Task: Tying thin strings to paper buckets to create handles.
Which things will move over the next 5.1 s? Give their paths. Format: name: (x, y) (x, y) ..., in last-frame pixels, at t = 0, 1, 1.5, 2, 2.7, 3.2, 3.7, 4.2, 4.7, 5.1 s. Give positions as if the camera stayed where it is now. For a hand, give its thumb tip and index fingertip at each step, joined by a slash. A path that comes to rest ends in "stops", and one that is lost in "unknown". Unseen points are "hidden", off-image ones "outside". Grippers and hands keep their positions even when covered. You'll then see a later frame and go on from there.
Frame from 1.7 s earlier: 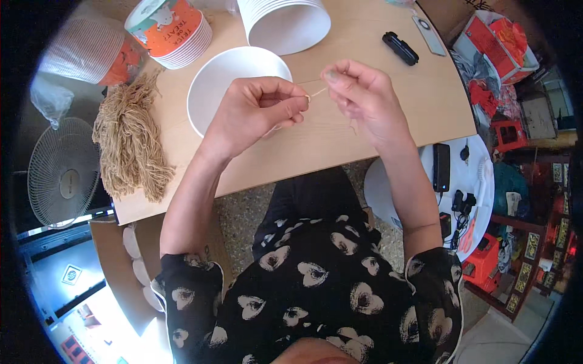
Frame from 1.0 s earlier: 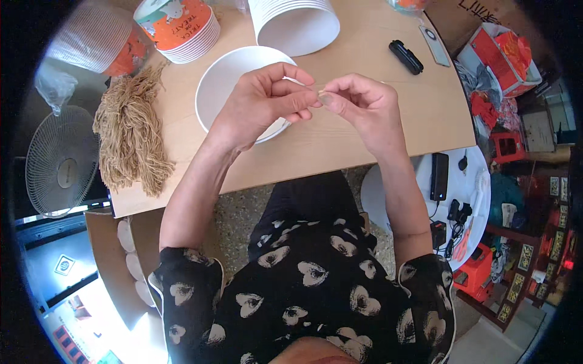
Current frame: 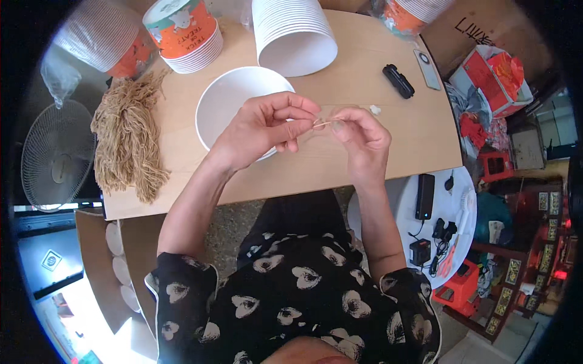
thin tan string: (323, 123) (266, 110) (251, 110) (253, 103) (254, 116) (256, 100) (246, 111) (249, 117) (249, 120) (256, 120)
left hand: (308, 125)/(314, 113) (249, 116)/(257, 119) (237, 109)/(244, 117) (242, 116)/(248, 115) (241, 118)/(240, 107) (235, 115)/(239, 112) (237, 112)/(242, 110) (242, 122)/(244, 114) (244, 125)/(246, 117) (252, 131)/(251, 122)
right hand: (335, 123)/(333, 117) (279, 102)/(278, 101) (271, 109)/(267, 102) (264, 93)/(259, 89) (255, 103)/(249, 104) (268, 77)/(256, 74) (253, 123)/(254, 113) (256, 125)/(257, 120) (258, 126)/(257, 121) (263, 119)/(263, 116)

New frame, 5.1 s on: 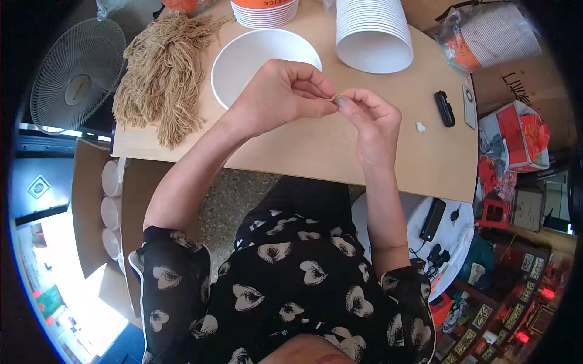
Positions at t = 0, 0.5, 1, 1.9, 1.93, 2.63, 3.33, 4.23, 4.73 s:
thin tan string: (334, 97) (336, 99) (342, 96) (332, 104) (333, 103) (336, 112) stops
left hand: (330, 107)/(329, 98) (330, 103)/(330, 94) (327, 104)/(329, 99) (322, 105)/(324, 97) (322, 106)/(323, 98) (324, 112)/(325, 106) (323, 113)/(321, 109) (326, 118)/(324, 113) (326, 116)/(325, 112)
right hand: (341, 100)/(340, 97) (353, 102)/(341, 96) (362, 99)/(354, 89) (338, 110)/(338, 102) (340, 108)/(338, 100) (347, 109)/(342, 104) (349, 108)/(345, 103) (342, 113)/(339, 111) (345, 108)/(340, 107)

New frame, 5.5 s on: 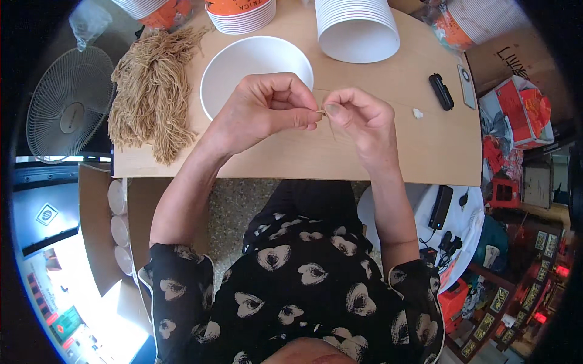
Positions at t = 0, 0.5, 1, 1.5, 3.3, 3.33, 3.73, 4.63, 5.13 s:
thin tan string: (324, 114) (329, 108) (323, 103) (337, 102) (329, 115) (329, 115) (329, 114) (324, 113) (338, 115)
left hand: (314, 117)/(312, 110) (314, 114)/(317, 100) (309, 105)/(315, 94) (313, 105)/(323, 93) (318, 107)/(321, 107) (318, 106)/(320, 107) (320, 111)/(322, 111) (317, 108)/(323, 102) (324, 113)/(330, 107)
right hand: (329, 108)/(325, 106) (343, 98)/(338, 98) (339, 111)/(333, 109) (359, 98)/(355, 98) (340, 114)/(337, 111) (340, 113)/(337, 110) (339, 110)/(336, 109) (381, 88)/(371, 83) (348, 104)/(342, 109)

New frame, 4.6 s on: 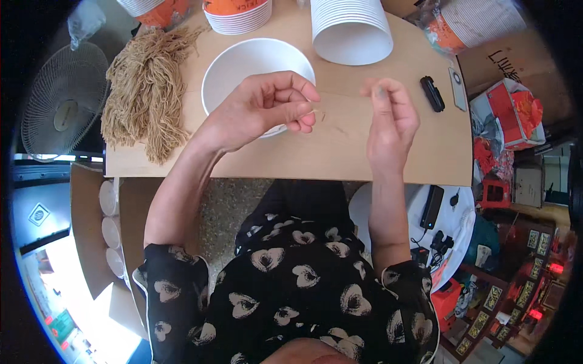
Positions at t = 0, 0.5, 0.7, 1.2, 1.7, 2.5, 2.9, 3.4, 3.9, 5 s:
thin tan string: (318, 112) (332, 114) (337, 103) (349, 107) (347, 99) (316, 99) (326, 105) (314, 103) (319, 106) (315, 100)
left hand: (311, 107)/(318, 101) (319, 112)/(324, 107) (312, 107)/(323, 103) (329, 113)/(335, 115) (318, 111)/(330, 107) (313, 91)/(318, 97) (319, 98)/(324, 101) (308, 88)/(312, 99) (312, 96)/(315, 101) (307, 91)/(309, 96)
right hand: (375, 88)/(364, 83) (341, 103)/(335, 109) (363, 93)/(354, 96) (366, 112)/(361, 111) (380, 91)/(374, 89) (359, 123)/(358, 121) (328, 112)/(331, 102) (352, 100)/(351, 97) (330, 108)/(329, 102) (325, 103)/(326, 92)

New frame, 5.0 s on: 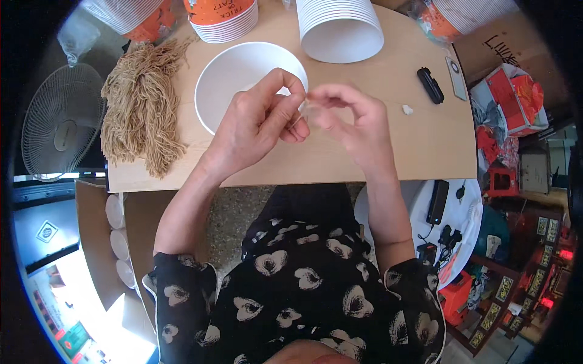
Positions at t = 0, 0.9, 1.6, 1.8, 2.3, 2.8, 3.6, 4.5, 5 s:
thin tan string: (304, 106) (312, 118) (288, 132) (305, 154) (299, 136) (280, 124) (289, 93) (286, 86) (282, 93)
left hand: (295, 97)/(298, 102) (289, 100)/(286, 95) (262, 89)/(259, 89) (266, 92)/(264, 94) (257, 92)/(257, 95) (265, 83)/(263, 87) (282, 101)/(283, 110) (269, 94)/(279, 99) (262, 94)/(277, 91)
right hand: (314, 108)/(316, 96) (333, 125)/(317, 138) (393, 124)/(392, 114) (344, 109)/(344, 88) (348, 87)/(344, 88) (287, 134)/(280, 137) (296, 89)/(298, 93) (299, 86)/(297, 82) (303, 90)/(298, 99)

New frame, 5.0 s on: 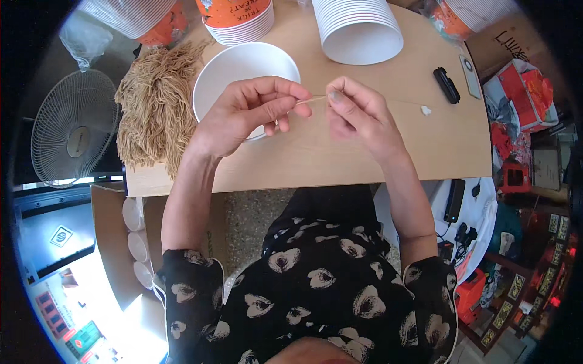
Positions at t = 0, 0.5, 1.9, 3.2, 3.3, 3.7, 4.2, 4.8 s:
thin tan string: (312, 99) (311, 89) (304, 85) (306, 120) (306, 121) (307, 119) (310, 112) (299, 119)
left hand: (292, 100)/(306, 97) (290, 108)/(299, 100) (288, 104)/(294, 103) (293, 108)/(295, 101) (294, 108)/(295, 101) (295, 115)/(298, 101) (293, 110)/(296, 102) (291, 119)/(291, 112)
right hand: (333, 97)/(328, 105) (323, 82)/(321, 85) (309, 62)/(298, 58) (305, 108)/(305, 107) (305, 107)/(305, 107) (308, 103)/(308, 107) (321, 92)/(314, 94) (304, 112)/(296, 102)

